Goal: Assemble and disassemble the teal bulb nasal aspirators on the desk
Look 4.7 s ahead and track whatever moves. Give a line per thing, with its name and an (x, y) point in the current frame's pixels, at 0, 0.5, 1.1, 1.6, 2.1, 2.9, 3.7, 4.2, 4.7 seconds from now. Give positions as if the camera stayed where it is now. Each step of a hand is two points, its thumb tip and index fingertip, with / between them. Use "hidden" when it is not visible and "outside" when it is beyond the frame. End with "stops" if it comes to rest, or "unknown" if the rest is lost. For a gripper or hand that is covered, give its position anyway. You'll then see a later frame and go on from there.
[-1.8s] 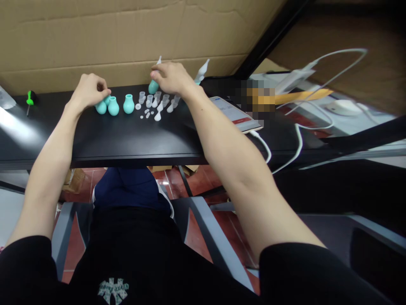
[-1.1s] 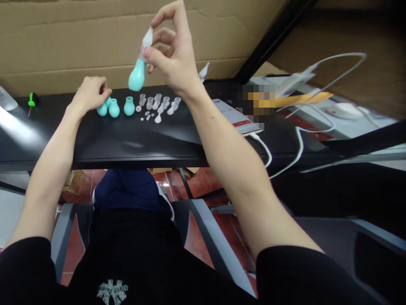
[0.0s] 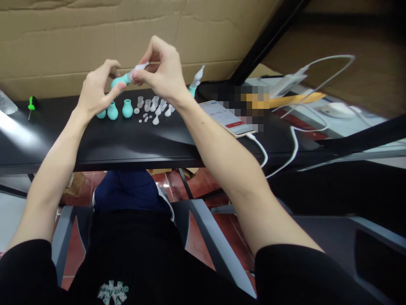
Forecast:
teal aspirator bulb: (119, 84) (105, 84) (112, 94) (110, 92) (107, 90) (120, 107) (124, 109) (122, 103) (115, 99)
white pointed nozzle tip: (141, 68) (133, 74) (128, 82) (125, 85) (124, 83) hidden hidden hidden hidden
clear plastic collar: (131, 76) (110, 67) (118, 76) (117, 80) (113, 76) (130, 103) (133, 107) (130, 99) (122, 93)
left hand: (118, 77)/(118, 78) (121, 74)/(116, 79) (134, 76)/(119, 96) (131, 86)/(116, 99) (129, 84)/(115, 96) (133, 111)/(124, 115) (132, 115)/(127, 115) (135, 102)/(123, 108) (129, 97)/(119, 101)
right hand: (125, 76)/(146, 67) (128, 61)/(141, 71) (115, 81)/(135, 82) (114, 77)/(133, 83) (106, 86)/(125, 86) (141, 77)/(146, 80) (159, 123)/(165, 114) (128, 102)/(128, 101) (137, 115)/(137, 118)

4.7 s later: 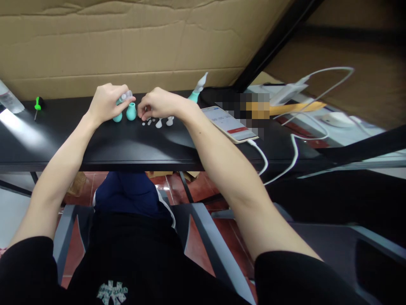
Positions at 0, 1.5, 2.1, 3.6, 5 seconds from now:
left hand: (133, 101)/(124, 104) (128, 101)/(128, 85) (124, 103)/(128, 76) (127, 99)/(128, 74) (128, 99)/(130, 69)
right hand: (140, 118)/(140, 120) (124, 100)/(125, 101) (123, 102)/(121, 100) (123, 98)/(123, 97) (118, 97)/(122, 94)

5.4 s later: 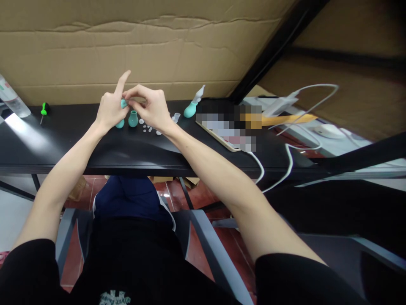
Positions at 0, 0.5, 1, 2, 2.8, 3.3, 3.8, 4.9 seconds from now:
teal aspirator bulb: (123, 104) (124, 104) (125, 100) (120, 95) (123, 102) stops
clear plastic collar: hidden hidden (130, 94) (125, 86) (130, 95) (135, 100) stops
tiny white valve disc: hidden hidden hidden hidden hidden (153, 140) (145, 141) (151, 129)
left hand: (130, 104)/(129, 73) (126, 105)/(131, 73) (129, 100)/(136, 75) (128, 88)/(126, 87) (132, 99)/(131, 94) (136, 106)/(134, 90) (132, 103)/(135, 90) (131, 104)/(138, 90)
right hand: (125, 104)/(122, 103) (123, 104)/(119, 98) (127, 97)/(124, 91) (138, 98)/(136, 98) (145, 130)/(148, 131) (128, 106)/(132, 102) (144, 143)/(144, 144) (147, 130)/(150, 131)

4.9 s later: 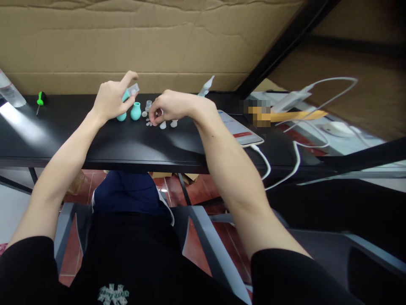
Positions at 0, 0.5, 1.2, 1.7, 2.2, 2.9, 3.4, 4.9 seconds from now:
teal aspirator bulb: (126, 95) (131, 107) (120, 85) (92, 85) (81, 106) (96, 109) stops
teal aspirator bulb: (198, 100) (198, 100) (198, 100) (198, 100) (198, 100) (199, 95) (199, 92) (123, 95)
white pointed nozzle tip: (209, 83) (209, 83) (209, 83) (209, 83) (209, 83) (209, 83) hidden (139, 78)
clear plastic collar: (134, 89) (139, 86) (147, 81) (163, 84) (157, 105) stops
clear plastic collar: (204, 91) (204, 91) (204, 91) (204, 91) (204, 91) (206, 85) (208, 80) (130, 87)
left hand: (133, 94)/(141, 79) (135, 112)/(145, 83) (137, 81)/(138, 69) (101, 72)/(93, 78) (90, 111)/(81, 103) (97, 116)/(95, 104) (104, 96)/(100, 82) (129, 95)/(130, 90)
right hand: (149, 123)/(152, 125) (135, 106)/(131, 106) (136, 87)/(131, 80) (158, 79)/(157, 81) (150, 95)/(149, 97) (168, 80)/(164, 83) (160, 80)/(163, 72) unknown

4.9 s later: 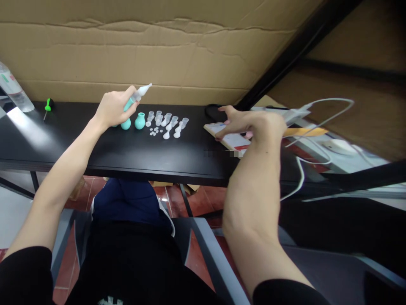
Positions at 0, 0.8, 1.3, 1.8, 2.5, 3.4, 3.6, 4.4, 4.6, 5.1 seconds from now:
teal aspirator bulb: (129, 104) (135, 111) (138, 113) (136, 109) (136, 113) (136, 120) (137, 123) (137, 120) (138, 118) (136, 114)
white pointed nozzle tip: (145, 89) (150, 105) (153, 109) (152, 110) (152, 110) (159, 108) (164, 117) hidden hidden hidden
clear plastic collar: (136, 97) (143, 107) (146, 110) (144, 100) (144, 105) (146, 117) (146, 121) (147, 118) (147, 116) (146, 109)
left hand: (135, 104)/(135, 99) (136, 114)/(140, 110) (152, 115)/(144, 112) (151, 109)/(146, 108) (151, 113)/(147, 112) (146, 126)/(143, 127) (146, 129)/(142, 129) (148, 126)/(144, 125) (149, 122)/(146, 120) (148, 118)/(147, 113)

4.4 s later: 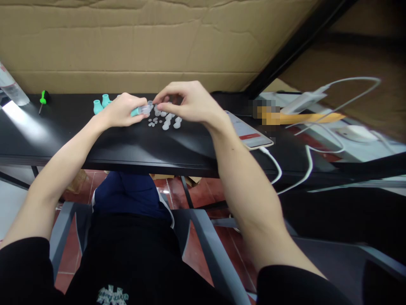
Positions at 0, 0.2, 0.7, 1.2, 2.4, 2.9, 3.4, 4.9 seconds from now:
teal aspirator bulb: (135, 112) (135, 110) (133, 105) (133, 106) (139, 112) (141, 108) (142, 107) (133, 105)
clear plastic collar: (145, 108) (145, 107) (143, 100) (143, 102) (145, 110) hidden hidden (152, 101)
left hand: (145, 117)/(142, 116) (146, 113)/(144, 111) (146, 108)/(144, 104) (142, 108)/(145, 106) (146, 116)/(149, 93) (149, 119)/(157, 83) (147, 117)/(157, 81) (149, 107)/(144, 108)
right hand: (153, 109)/(150, 107) (143, 112)/(145, 108) (149, 115)/(150, 114) (154, 121)/(154, 124) (139, 116)/(141, 112) (145, 107)/(143, 109) (145, 105)/(143, 110) (151, 98)/(147, 102)

